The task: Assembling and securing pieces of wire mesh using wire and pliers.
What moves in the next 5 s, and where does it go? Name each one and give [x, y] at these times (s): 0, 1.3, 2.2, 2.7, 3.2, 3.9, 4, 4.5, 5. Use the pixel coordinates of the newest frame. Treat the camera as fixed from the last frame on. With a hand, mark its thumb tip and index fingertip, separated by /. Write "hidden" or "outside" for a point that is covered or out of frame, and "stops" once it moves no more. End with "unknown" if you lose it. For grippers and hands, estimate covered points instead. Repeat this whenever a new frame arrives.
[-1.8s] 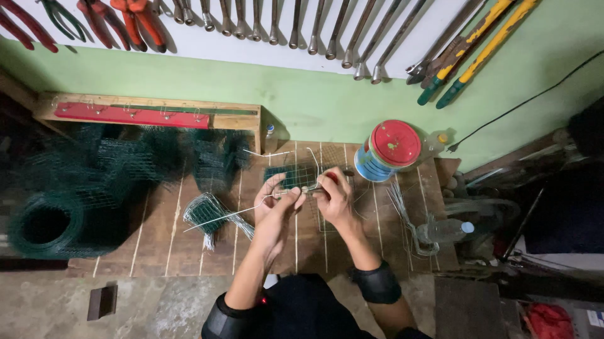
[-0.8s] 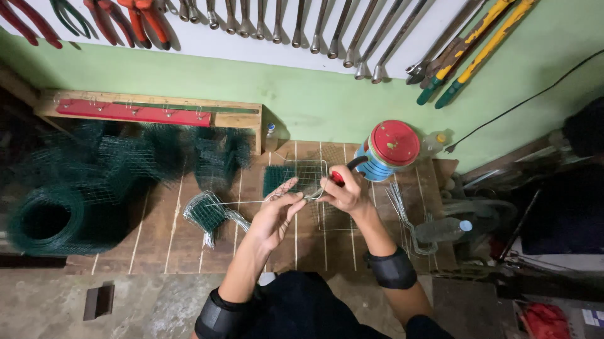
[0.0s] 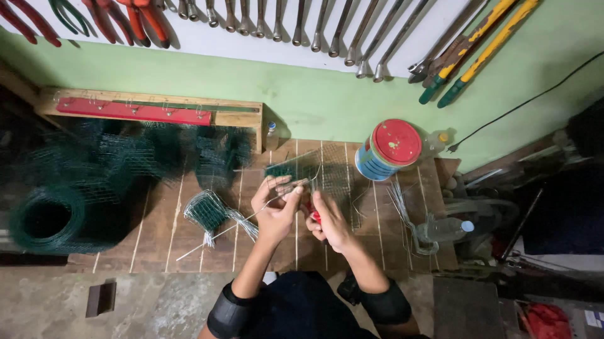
bent wire frame with mesh piece: [296, 172] [296, 169] [301, 171] [306, 174] [315, 169] [332, 177] [331, 169] [337, 154] [331, 152]
red and black handled pliers: [314, 213] [316, 202] [323, 199] [329, 196] [343, 188] [374, 173] [376, 175] [376, 176] [366, 170]
left hand: [297, 189]/[290, 178] [296, 191]/[285, 174] [299, 192]/[290, 171] [303, 193]/[296, 173] [315, 189]/[307, 168] [330, 190]/[328, 171] [324, 180]/[306, 160] [332, 172]/[322, 153] [330, 173]/[319, 152]
right hand: [318, 192]/[309, 208] [313, 198]/[304, 195] [317, 197]/[319, 196] [326, 196]/[325, 189] [333, 187]/[336, 180] [358, 168]/[354, 168] [359, 170]/[360, 169] [354, 177]/[360, 165] [356, 180]/[352, 169]

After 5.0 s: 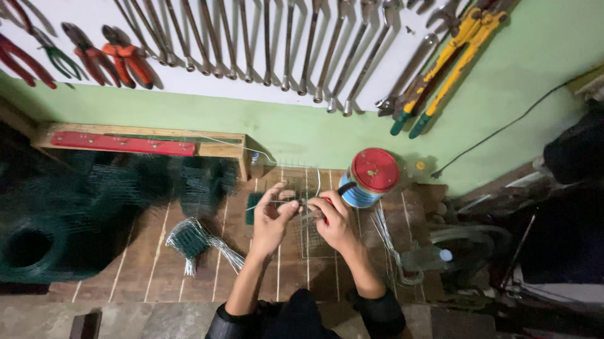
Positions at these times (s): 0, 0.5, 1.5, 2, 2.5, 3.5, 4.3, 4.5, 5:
bent wire frame with mesh piece: [294, 185] [281, 192] [272, 197] [275, 197] [275, 199] [276, 193] [274, 191] [275, 194] [277, 197]
red and black handled pliers: [327, 202] [312, 207] [305, 233] [310, 224] [309, 221] [299, 227] [305, 217] [311, 211] [311, 202]
left hand: [294, 204]/[285, 184] [286, 214]/[277, 192] [277, 220]/[271, 199] [280, 220]/[275, 200] [284, 219]/[279, 200] [286, 214]/[278, 199] [277, 212]/[272, 193] [277, 214]/[275, 195] [277, 215]/[279, 200]
right hand: [318, 212]/[312, 201] [305, 219]/[298, 209] [290, 225]/[295, 217] [292, 224]/[297, 216] [296, 218]/[296, 216] [301, 219]/[291, 228] [294, 217]/[301, 206] [293, 216]/[302, 204] [289, 219]/[300, 201]

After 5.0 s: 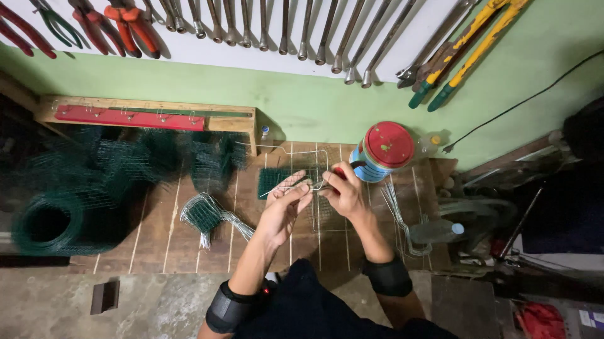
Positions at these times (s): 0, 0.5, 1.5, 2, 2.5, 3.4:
bent wire frame with mesh piece: [302, 169] [297, 162] [304, 164] [291, 154] [295, 156] [301, 164]
red and black handled pliers: [337, 174] [326, 189] [340, 169] [342, 187] [329, 194] [343, 172]
left hand: [303, 188]/[303, 173] [302, 185]/[296, 167] [298, 182]/[301, 165] [297, 178]/[289, 160] [302, 179]/[292, 163] [303, 182]/[296, 162]

